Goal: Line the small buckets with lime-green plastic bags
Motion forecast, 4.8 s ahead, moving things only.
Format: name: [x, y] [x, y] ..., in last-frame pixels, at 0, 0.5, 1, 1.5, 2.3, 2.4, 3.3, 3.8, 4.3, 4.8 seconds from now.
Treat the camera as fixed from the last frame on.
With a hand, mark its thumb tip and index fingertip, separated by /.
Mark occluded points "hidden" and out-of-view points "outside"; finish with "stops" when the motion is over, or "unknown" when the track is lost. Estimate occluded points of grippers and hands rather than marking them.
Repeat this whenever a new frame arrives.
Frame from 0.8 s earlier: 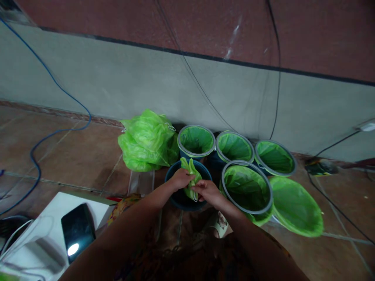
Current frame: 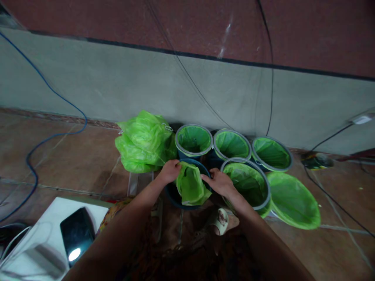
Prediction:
lime-green plastic bag: [192, 184] [191, 184] [188, 189] [190, 195] [191, 194] [192, 196] stops
left hand: [179, 165]/[179, 172] [172, 166]/[171, 167] [177, 164]/[179, 164] [192, 168]/[192, 171] [181, 168]/[182, 169] [186, 171]/[188, 172] [184, 171]/[187, 171] [192, 173]/[193, 172] [189, 170]/[195, 171] [183, 168]/[190, 167]
right hand: [201, 177]/[209, 175] [218, 171]/[215, 170] [209, 179]/[209, 169] [198, 173]/[198, 175] [200, 181]/[202, 168] [196, 180]/[197, 169] [202, 179]/[203, 167] [207, 169]/[204, 169] [200, 171]/[197, 172] [199, 171]/[197, 166]

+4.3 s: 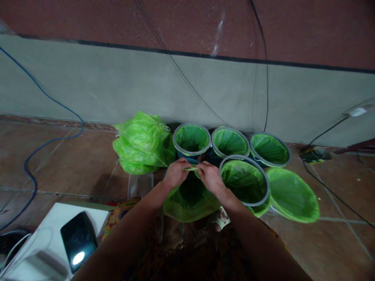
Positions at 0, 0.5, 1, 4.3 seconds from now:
lime-green plastic bag: [191, 196] [192, 195] [187, 190] [186, 182]
left hand: [187, 169]/[193, 170] [182, 168]/[189, 166] [167, 167]/[170, 165] unknown
right hand: [198, 170]/[195, 171] [197, 170]/[195, 165] [211, 172]/[211, 174] [212, 193]/[209, 190]

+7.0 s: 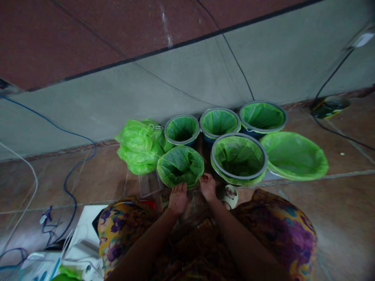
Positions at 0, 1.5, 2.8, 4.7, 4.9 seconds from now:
left hand: [185, 195]/[186, 184] [192, 184]/[194, 186] [181, 191]/[186, 186] [192, 190]/[191, 190] [190, 189]/[191, 189]

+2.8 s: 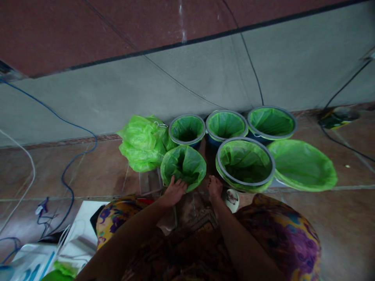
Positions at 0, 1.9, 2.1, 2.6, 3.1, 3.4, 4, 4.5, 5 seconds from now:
lime-green plastic bag: [183, 168] [184, 169] [185, 169] [183, 172] [184, 175] [185, 175] [185, 175] [188, 177] [189, 177]
left hand: [184, 192]/[189, 188] [195, 192]/[193, 192] [192, 192]/[193, 192] [177, 153]/[175, 151] [172, 154]/[175, 154] [172, 159]/[174, 157] [177, 152]/[176, 150] [165, 151]/[168, 155] [176, 162]/[172, 158]
right hand: [213, 174]/[208, 177] [203, 169]/[204, 168] [202, 166]/[207, 163] [194, 148]/[194, 145] [191, 152]/[192, 149] [193, 155]/[194, 153] [189, 151]/[190, 152] [204, 161]/[209, 159] [190, 153]/[191, 148]

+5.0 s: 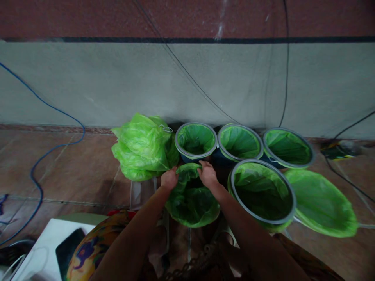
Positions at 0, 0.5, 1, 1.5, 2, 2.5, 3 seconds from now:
gray plastic bucket rim ring: [263, 191] [262, 190] [197, 200] [191, 192] [190, 190] [193, 194] [194, 194]
left hand: [180, 176]/[176, 170] [177, 173]/[175, 165] [165, 175]/[170, 177] [161, 172]/[167, 171] [163, 179]/[165, 179] [167, 184]/[169, 183] [168, 186]/[169, 184]
right hand: [200, 169]/[200, 163] [237, 199]/[237, 197] [204, 250]/[199, 247] [220, 195]/[225, 187] [215, 185]/[215, 180] [218, 188]/[219, 183] [220, 190]/[218, 187]

